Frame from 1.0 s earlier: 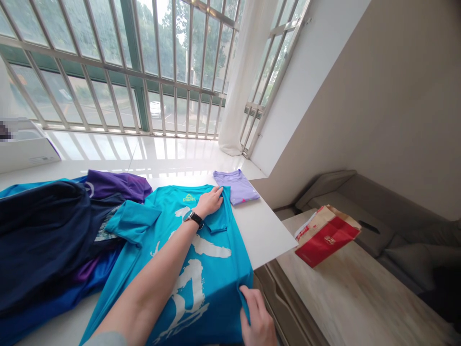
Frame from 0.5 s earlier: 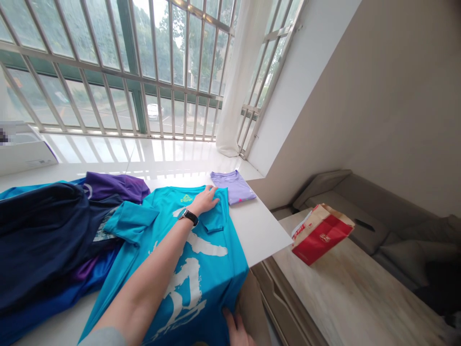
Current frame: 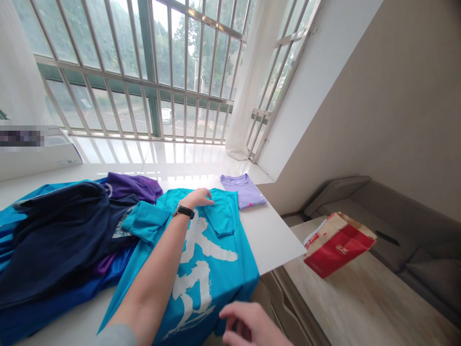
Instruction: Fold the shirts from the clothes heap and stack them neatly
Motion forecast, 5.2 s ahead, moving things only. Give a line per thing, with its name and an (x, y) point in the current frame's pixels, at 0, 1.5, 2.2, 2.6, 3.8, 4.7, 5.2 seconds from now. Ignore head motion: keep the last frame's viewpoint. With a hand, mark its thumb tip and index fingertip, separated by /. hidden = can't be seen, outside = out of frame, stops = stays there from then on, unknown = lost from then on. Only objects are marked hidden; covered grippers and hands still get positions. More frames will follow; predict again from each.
left hand: (213, 203)/(211, 200) (205, 199)/(209, 195) (225, 190)/(227, 183) (131, 231)/(125, 214) (170, 200)/(173, 198) (170, 207)/(171, 208) (173, 199)/(172, 201)

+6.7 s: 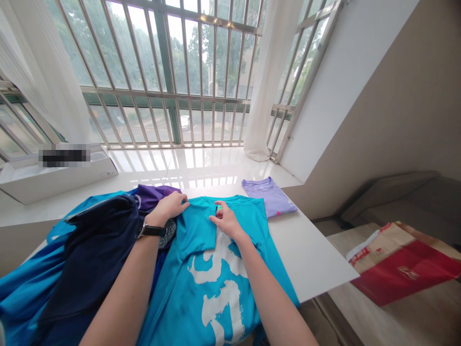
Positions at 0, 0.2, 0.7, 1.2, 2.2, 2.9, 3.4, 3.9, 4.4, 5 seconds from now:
left hand: (188, 204)/(186, 204) (190, 203)/(188, 204) (188, 205)/(186, 205) (186, 205)/(186, 205) (185, 205)/(185, 205) (184, 204)/(185, 205) (181, 204)/(183, 205) (185, 203)/(185, 201) (217, 223)/(214, 216) (223, 223)/(218, 211)
right hand: (209, 217)/(213, 205) (211, 212)/(212, 203) (212, 211)/(212, 211) (211, 216)/(211, 215) (213, 216)/(211, 212) (213, 215)/(211, 208) (213, 217)/(210, 206) (213, 216)/(210, 207) (245, 213)/(240, 208) (256, 231)/(257, 219)

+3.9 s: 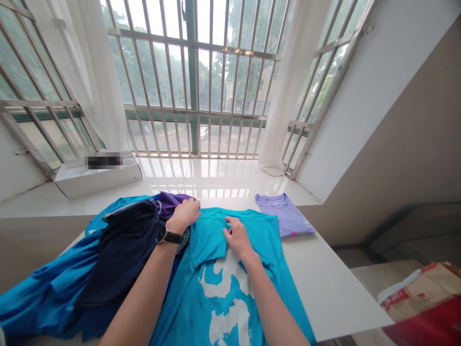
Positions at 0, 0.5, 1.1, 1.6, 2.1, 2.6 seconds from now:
turquoise T-shirt with white calligraphy: (230, 294) (233, 296) (228, 295) (232, 298) (233, 299) (238, 282)
left hand: (200, 212)/(200, 210) (230, 236)/(226, 228) (236, 237)/(230, 224) unknown
right hand: (225, 229)/(223, 218) (258, 229)/(254, 223) (269, 249)/(271, 237) (276, 247)/(274, 242) (265, 232)/(265, 228) (268, 218)/(267, 210)

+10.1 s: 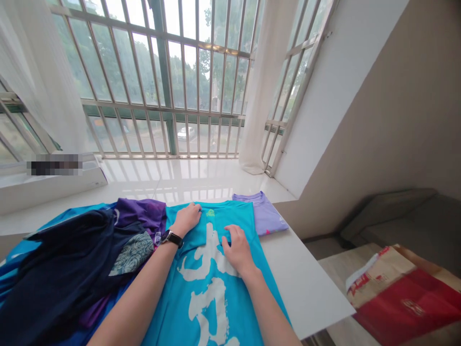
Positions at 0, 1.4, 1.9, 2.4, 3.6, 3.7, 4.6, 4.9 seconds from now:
left hand: (200, 213)/(200, 212) (205, 232)/(204, 218) (208, 233)/(206, 218) (208, 234)/(206, 218) (220, 243)/(222, 234) (220, 242)/(222, 233) (219, 240)/(221, 233) (219, 234)/(219, 234)
right hand: (226, 237)/(223, 230) (223, 239)/(221, 230) (226, 240)/(223, 239) (223, 242)/(221, 241) (225, 240)/(223, 238) stops

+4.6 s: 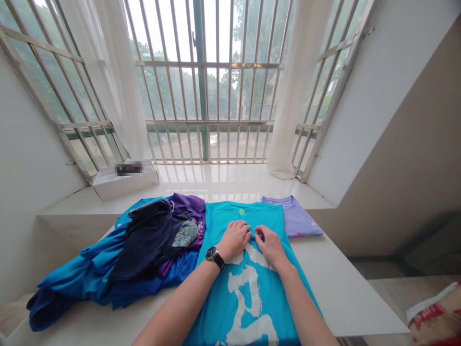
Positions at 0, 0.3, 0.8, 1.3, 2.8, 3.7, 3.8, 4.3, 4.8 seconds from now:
turquoise T-shirt with white calligraphy: (243, 266) (244, 266) (245, 266) (244, 266) (243, 264) (240, 254) (240, 251) (240, 265) (240, 265)
left hand: (251, 233)/(252, 228) (250, 228)/(250, 229) (256, 224)/(253, 213) (252, 222)/(251, 211) (256, 223)/(252, 212) (251, 217)/(245, 206) (249, 213)/(244, 203) (218, 329)/(222, 309) outside
right hand: (256, 233)/(254, 232) (257, 234)/(254, 232) (256, 234)/(255, 232) (256, 234)/(255, 231) (270, 281)/(274, 260) (265, 263)/(269, 245) (265, 263)/(269, 245) (280, 263)/(276, 252) outside

